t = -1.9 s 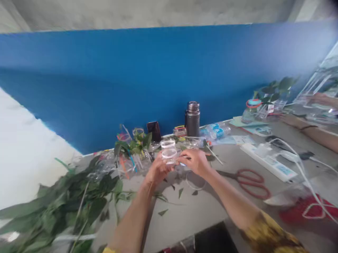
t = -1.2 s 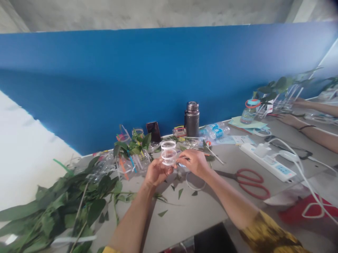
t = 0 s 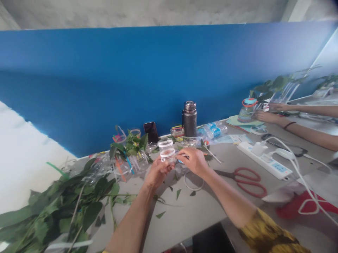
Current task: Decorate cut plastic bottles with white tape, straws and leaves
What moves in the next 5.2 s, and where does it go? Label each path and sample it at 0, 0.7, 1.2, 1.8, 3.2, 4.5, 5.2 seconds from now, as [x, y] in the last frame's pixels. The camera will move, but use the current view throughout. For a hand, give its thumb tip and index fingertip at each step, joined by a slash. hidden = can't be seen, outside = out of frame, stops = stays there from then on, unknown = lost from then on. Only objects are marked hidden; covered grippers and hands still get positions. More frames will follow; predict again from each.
cut clear plastic bottle with white tape bands: [167, 152] [167, 152] [166, 152] [160, 154] stops
roll of white tape: [181, 169] [181, 172] [181, 172] [192, 182] [171, 181] [172, 181] [176, 180]
small black-handled scissors: hidden hidden hidden [182, 154] [187, 159] [187, 162] [190, 166]
left hand: [170, 162]/[171, 149] [175, 164]/[172, 153] [175, 162]/[170, 151] [171, 160]/[162, 149] [168, 159]/[167, 151] [167, 158]/[164, 151] [168, 159]/[163, 148]
right hand: [175, 155]/[177, 157] [174, 159]/[176, 160] [176, 158]/[176, 161] [171, 170]/[172, 171] [193, 166]/[191, 161] [186, 155]/[188, 160] [187, 159]/[190, 168]

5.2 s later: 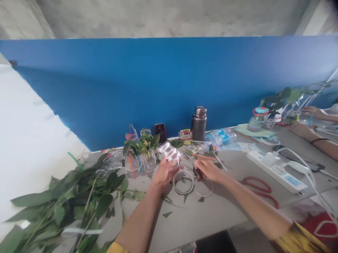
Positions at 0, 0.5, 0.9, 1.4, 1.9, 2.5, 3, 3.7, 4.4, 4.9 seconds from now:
cut clear plastic bottle with white tape bands: [170, 153] [171, 153] [172, 151] [170, 151] [172, 152] [173, 153] [176, 154] [177, 154] [176, 152] [176, 145]
roll of white tape: [183, 182] [184, 184] [184, 182] [182, 181] [184, 183] [184, 184] [186, 187] [191, 181] [222, 159] [232, 164]
small black-handled scissors: [197, 169] [199, 165] [201, 161] [198, 163] [194, 163] [199, 161] [211, 169] stops
left hand: [177, 161]/[172, 149] [178, 161]/[174, 151] [177, 158]/[175, 151] [176, 157]/[174, 155] [179, 159]/[177, 156] [178, 158]/[176, 156] [182, 161]/[179, 155] [183, 162]/[180, 156] [181, 161]/[178, 155] [178, 153]/[172, 145]

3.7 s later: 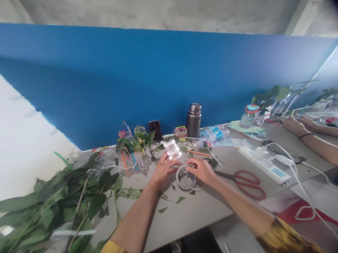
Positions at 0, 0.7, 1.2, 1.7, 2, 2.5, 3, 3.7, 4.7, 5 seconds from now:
cut clear plastic bottle with white tape bands: [172, 150] [171, 150] [171, 143] [162, 146] [164, 147] [165, 147] [168, 147] [163, 149] [160, 150] [158, 148]
roll of white tape: [186, 176] [216, 155] [225, 159] stops
left hand: [178, 158]/[175, 153] [176, 158]/[173, 152] [173, 150]/[167, 142] [164, 150]/[161, 146] [165, 152]/[162, 146] [166, 154]/[163, 147] [158, 151]/[156, 150] [164, 153]/[162, 147] [163, 152]/[158, 146] [161, 150]/[157, 147]
right hand: [187, 168]/[187, 166] [218, 149]/[218, 151] [194, 145]/[192, 142] [162, 147]/[162, 142] [162, 150]/[162, 146] [163, 149]/[162, 146] [167, 146]/[167, 144] [163, 151]/[163, 146] [157, 136]/[160, 132] [155, 137]/[161, 133]

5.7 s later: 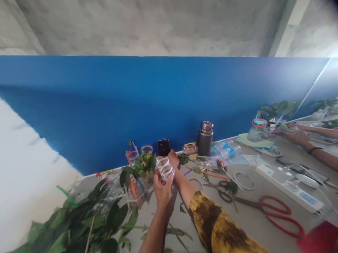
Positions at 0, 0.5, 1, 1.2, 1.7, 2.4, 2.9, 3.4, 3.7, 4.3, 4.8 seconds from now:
cut clear plastic bottle with white tape bands: [165, 169] [166, 169] [168, 170] [171, 169] [175, 171] [175, 176] stops
left hand: [170, 174]/[163, 168] [170, 174]/[162, 168] [172, 174]/[165, 168] [176, 175]/[169, 168] [177, 178]/[171, 170] [168, 165]/[163, 157] [163, 157]/[162, 152] [163, 157]/[163, 151] [170, 156]/[167, 150] [178, 184]/[164, 171] [178, 184]/[165, 171]
right hand: [162, 156]/[170, 152] [162, 157]/[170, 153] [164, 153]/[172, 149] [174, 148]/[173, 150] [172, 151]/[170, 152] [172, 151]/[170, 151] [173, 153]/[168, 151] [172, 155]/[169, 150] [173, 154]/[172, 152] [170, 161]/[168, 155] [174, 145]/[172, 150]

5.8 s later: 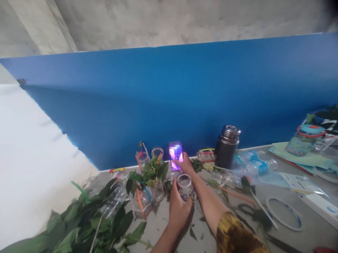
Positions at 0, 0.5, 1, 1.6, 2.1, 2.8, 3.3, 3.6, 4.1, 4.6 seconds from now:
right hand: [175, 161]/[180, 155] [180, 162]/[181, 157] [181, 160]/[181, 156] [181, 162]/[181, 157] [186, 156]/[186, 154] [187, 147]/[186, 153] [188, 153]/[190, 155] [182, 164]/[183, 157] [172, 160]/[180, 155] [183, 164]/[183, 158]

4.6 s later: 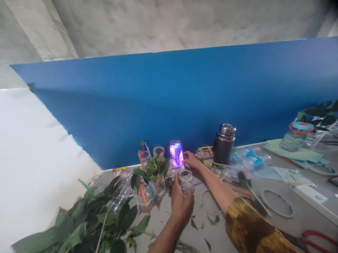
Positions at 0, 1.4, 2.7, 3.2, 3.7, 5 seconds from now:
cut clear plastic bottle with white tape bands: [186, 182] [186, 182] [187, 178] [191, 172] [189, 173] [193, 178]
left hand: [190, 191]/[178, 174] [190, 190]/[178, 173] [192, 188]/[180, 172] [191, 184]/[185, 172] [194, 185]/[191, 175] [194, 182]/[191, 174]
right hand: [183, 162]/[183, 156] [181, 160]/[183, 160] [195, 190]/[191, 177] [194, 187]/[193, 176] [194, 187]/[197, 176] [196, 188]/[194, 178]

